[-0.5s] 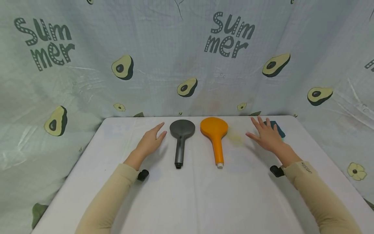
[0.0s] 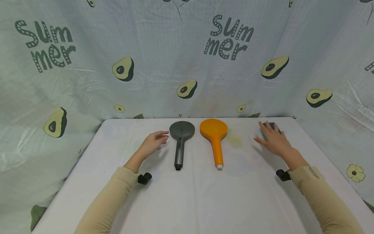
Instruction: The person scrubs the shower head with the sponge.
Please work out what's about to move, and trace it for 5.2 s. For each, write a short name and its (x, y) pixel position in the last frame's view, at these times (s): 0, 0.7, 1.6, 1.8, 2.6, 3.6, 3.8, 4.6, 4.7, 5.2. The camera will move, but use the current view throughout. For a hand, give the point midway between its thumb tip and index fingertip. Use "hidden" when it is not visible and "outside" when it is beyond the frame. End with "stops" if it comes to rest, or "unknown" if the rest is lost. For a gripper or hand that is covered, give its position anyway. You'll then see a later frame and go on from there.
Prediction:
gray shower head: (181, 139) (181, 139) (178, 138) (176, 137) (174, 136) (171, 133) (172, 133) (182, 135) stops
blue and green sponge: (272, 131) (272, 131) (269, 130) (269, 130) (270, 129) (254, 124) (244, 124) (211, 129) (210, 129) (209, 128)
left hand: (166, 134) (171, 143) (172, 142) (172, 142) (169, 137) (165, 137) (165, 137) (174, 139) (175, 140) (177, 140)
right hand: (254, 130) (260, 134) (263, 131) (264, 131) (264, 129) (248, 128) (239, 129) (209, 133) stops

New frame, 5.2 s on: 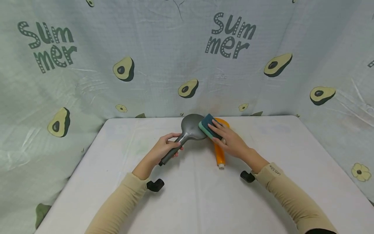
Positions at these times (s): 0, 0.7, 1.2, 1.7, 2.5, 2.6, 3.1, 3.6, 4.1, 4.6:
blue and green sponge: (210, 127) (200, 133) (209, 123) (198, 130) (209, 121) (205, 122) (202, 125) (209, 122) (202, 129) (212, 121)
right hand: (208, 133) (198, 142) (208, 130) (195, 138) (206, 125) (202, 130) (200, 134) (206, 129) (200, 137) (209, 127)

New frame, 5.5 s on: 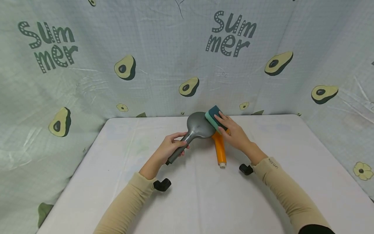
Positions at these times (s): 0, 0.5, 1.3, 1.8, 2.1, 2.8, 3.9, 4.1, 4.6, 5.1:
gray shower head: (192, 133) (191, 134) (192, 130) (192, 130) (192, 130) (194, 132) (198, 134) (199, 135) (201, 135) (198, 133)
blue and green sponge: (216, 118) (202, 127) (212, 119) (210, 119) (215, 117) (204, 123) (206, 118) (211, 114) (200, 122) (210, 113)
left hand: (185, 137) (186, 136) (185, 134) (185, 134) (185, 134) (187, 134) (191, 138) (192, 139) (195, 138) (191, 137)
right hand: (213, 123) (200, 135) (209, 126) (208, 126) (213, 122) (202, 132) (203, 123) (209, 117) (197, 127) (206, 117)

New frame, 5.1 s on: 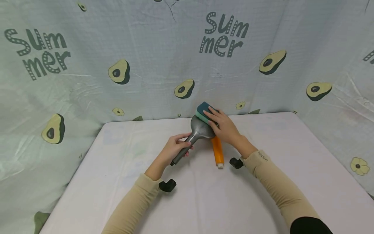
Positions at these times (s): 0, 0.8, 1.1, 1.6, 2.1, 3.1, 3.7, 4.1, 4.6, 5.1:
gray shower head: (196, 133) (181, 131) (179, 130) (179, 129) (177, 129) (178, 132) (181, 134) (182, 134) stops
blue and green sponge: (207, 113) (198, 118) (197, 119) (201, 118) (191, 128) (192, 127) (192, 127) (193, 126) (199, 123) (193, 123)
left hand: (189, 138) (175, 135) (172, 134) (172, 134) (171, 133) (173, 134) (176, 136) stops
right hand: (203, 118) (195, 126) (194, 128) (198, 126) (190, 137) (191, 136) (190, 137) (192, 135) (196, 130) (191, 131)

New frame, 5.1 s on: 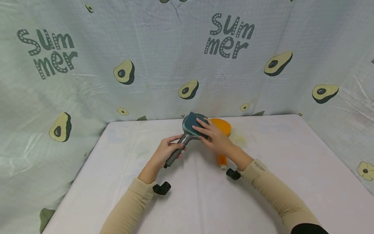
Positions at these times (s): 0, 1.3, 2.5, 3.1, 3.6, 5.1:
blue and green sponge: (196, 124) (198, 118) (207, 115) (192, 126) (205, 116) (202, 121)
right hand: (194, 133) (195, 123) (205, 118) (190, 132) (202, 120) (199, 128)

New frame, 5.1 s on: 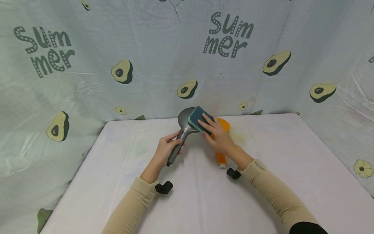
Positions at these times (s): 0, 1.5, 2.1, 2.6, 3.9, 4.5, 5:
blue and green sponge: (201, 120) (203, 118) (204, 116) (198, 123) (208, 116) (208, 121) (210, 122)
right hand: (198, 128) (199, 128) (201, 127) (197, 133) (206, 125) (206, 126) (208, 123)

